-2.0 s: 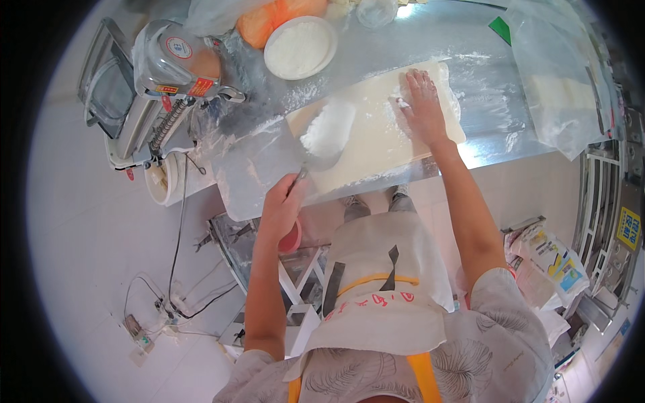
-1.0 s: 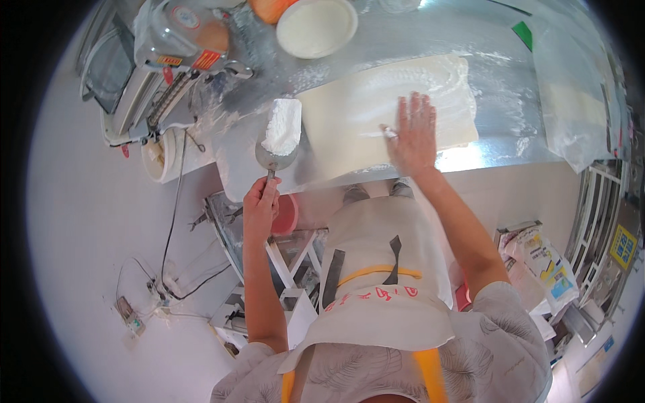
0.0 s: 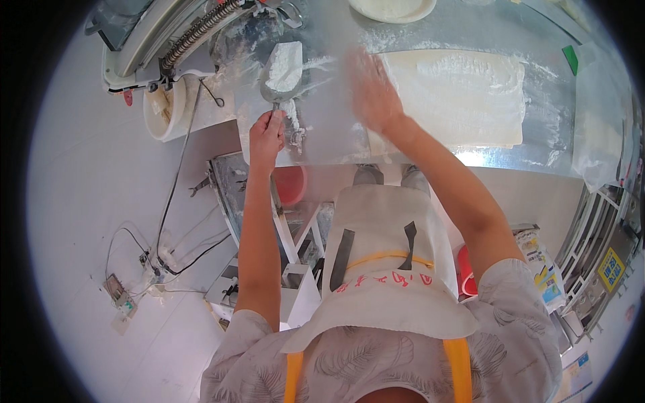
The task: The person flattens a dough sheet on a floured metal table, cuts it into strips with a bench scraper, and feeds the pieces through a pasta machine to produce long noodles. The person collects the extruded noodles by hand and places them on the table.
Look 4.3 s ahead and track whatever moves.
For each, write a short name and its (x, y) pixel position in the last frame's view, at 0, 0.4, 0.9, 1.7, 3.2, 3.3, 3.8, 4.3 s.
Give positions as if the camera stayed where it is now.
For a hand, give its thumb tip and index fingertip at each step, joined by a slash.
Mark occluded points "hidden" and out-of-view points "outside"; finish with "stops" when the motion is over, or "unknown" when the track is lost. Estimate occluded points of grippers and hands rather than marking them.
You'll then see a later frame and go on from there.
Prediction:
pale dough sheet: (441, 99) (441, 99) (441, 99) (465, 98) (484, 105) (486, 102) (467, 103) (468, 100)
left hand: (278, 112)/(286, 116) (273, 110)/(277, 113) (262, 169)/(277, 170) (427, 158)/(438, 130) (427, 89)/(416, 85) (426, 85)/(414, 79) (403, 98)/(386, 90) (272, 120)/(259, 121)
right hand: (346, 100)/(350, 65) (394, 128)/(399, 94) (369, 103)/(387, 71) (414, 86)/(419, 80) (538, 110)/(539, 111) (541, 110)/(542, 112) (526, 96)/(527, 95) (491, 97)/(495, 84)

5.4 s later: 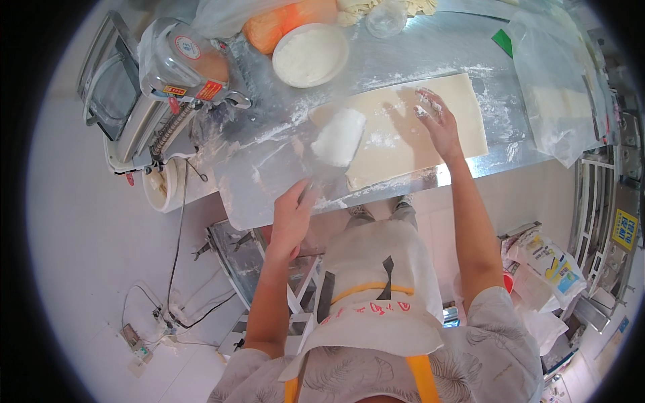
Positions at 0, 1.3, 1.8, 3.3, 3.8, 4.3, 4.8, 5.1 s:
metal flour scoop: (334, 147) (276, 162) (290, 161) (376, 165) (318, 163) (275, 163) (291, 158) (339, 134)
left hand: (314, 192)/(313, 184) (275, 200)/(278, 196) (285, 202)/(286, 197) (351, 199)/(349, 187) (304, 206)/(303, 199) (275, 202)/(277, 197) (286, 201)/(287, 195) (325, 179)/(325, 172)
right hand: (424, 109)/(425, 94) (450, 135)/(465, 110) (458, 119)/(471, 95) (395, 136)/(399, 115) (436, 134)/(455, 112) (320, 141)/(323, 112) (445, 112)/(455, 87) (421, 141)/(433, 111)

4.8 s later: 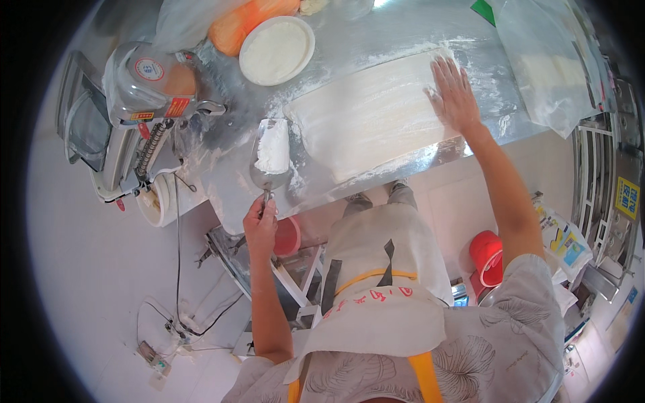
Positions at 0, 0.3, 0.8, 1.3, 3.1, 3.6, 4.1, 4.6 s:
metal flour scoop: (270, 159) (314, 129) (403, 32) (451, 13) hidden hidden hidden hidden
left hand: (272, 202)/(273, 196) (307, 176)/(307, 168) (385, 63)/(376, 71) (425, 24)/(417, 31) (536, 216)/(531, 215) (606, 255)/(601, 249) (540, 183)/(534, 179) (312, 156)/(305, 162)
right hand: (426, 91)/(434, 63) (404, 124)/(413, 91) (465, 100)/(472, 76) (480, 101)/(488, 83) (550, 272)/(550, 271) (599, 270)/(599, 260) (567, 162)/(564, 156) (449, 124)/(442, 115)

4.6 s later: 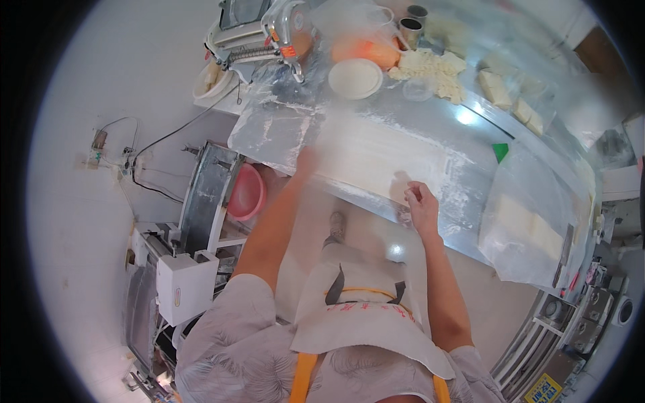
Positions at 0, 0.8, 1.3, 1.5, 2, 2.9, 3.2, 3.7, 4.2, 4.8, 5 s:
pale dough sheet: (378, 158) (391, 160) (421, 169) (404, 164) (402, 174) (377, 163) (376, 164) (376, 167) (373, 163) (373, 159) (373, 156)
left hand: (323, 154)/(315, 154) (352, 150)/(340, 142) (343, 143)/(335, 143) (309, 127)/(302, 128) (365, 153)/(361, 146) (370, 165)/(375, 166) (342, 138)/(355, 150) (344, 147)/(345, 152) (342, 146)/(338, 145) (355, 165)/(358, 158) (363, 167)/(367, 158)
right hand: (412, 192)/(413, 185) (442, 150)/(445, 151) (529, 177)/(528, 177) (536, 183)/(533, 182) (494, 191)/(493, 191) (414, 158)/(422, 156) (352, 151)/(357, 153) (392, 162)/(395, 156) (421, 154)/(426, 146) (401, 137)/(404, 140) (397, 140)/(401, 141)

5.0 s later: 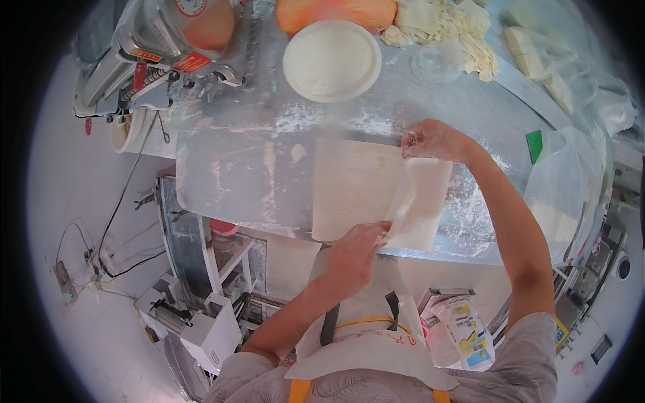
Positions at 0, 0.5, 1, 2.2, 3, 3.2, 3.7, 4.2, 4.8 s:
pale dough sheet: (379, 194) (383, 195) (391, 196) (387, 195) (387, 195) (387, 195) (392, 199) (428, 190) (420, 197)
left hand: (377, 243)/(383, 231) (400, 266)/(398, 250) (345, 183)/(338, 180) (349, 173)/(342, 148) (352, 184)/(330, 151) (346, 180)/(319, 154) (447, 224)/(440, 203) (426, 202)/(412, 189) (399, 210)/(388, 198)
right hand: (409, 155)/(412, 151) (433, 171)/(434, 163) (439, 160)/(432, 161) (416, 190)/(445, 169) (400, 228)/(429, 206) (406, 229)/(431, 208) (466, 224)/(452, 210) (510, 208)/(507, 207) (557, 237)/(561, 233)

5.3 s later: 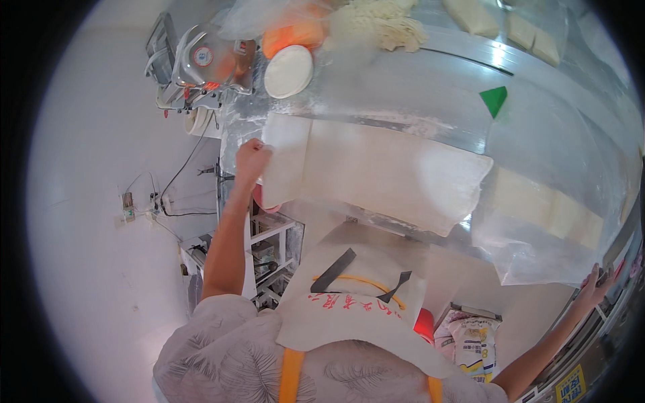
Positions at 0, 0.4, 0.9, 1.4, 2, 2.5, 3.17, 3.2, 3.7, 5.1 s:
pale dough sheet: (368, 169) (344, 158) (366, 157) stops
steel cleaver: (617, 245) (393, 156) (307, 139) (314, 140) (307, 144) (310, 154) (400, 152) (399, 152) (398, 153) (398, 176)
left hand: (267, 153)/(264, 154) (238, 142)/(236, 144) (262, 141)/(256, 143) (261, 140)/(256, 142) (263, 139)/(261, 137) (264, 141)/(261, 136) (304, 166)/(299, 150) (305, 166)/(298, 149) (307, 169)/(299, 147) (291, 161)/(282, 144)
right hand: (597, 267)/(601, 264) (376, 202)/(381, 207) (293, 170)/(298, 171) (297, 178)/(306, 169) (291, 176)/(296, 176) (293, 187)/(300, 186) (380, 185)/(388, 187) (380, 185)/(388, 187) (381, 188)/(388, 190) (382, 213)/(390, 214)

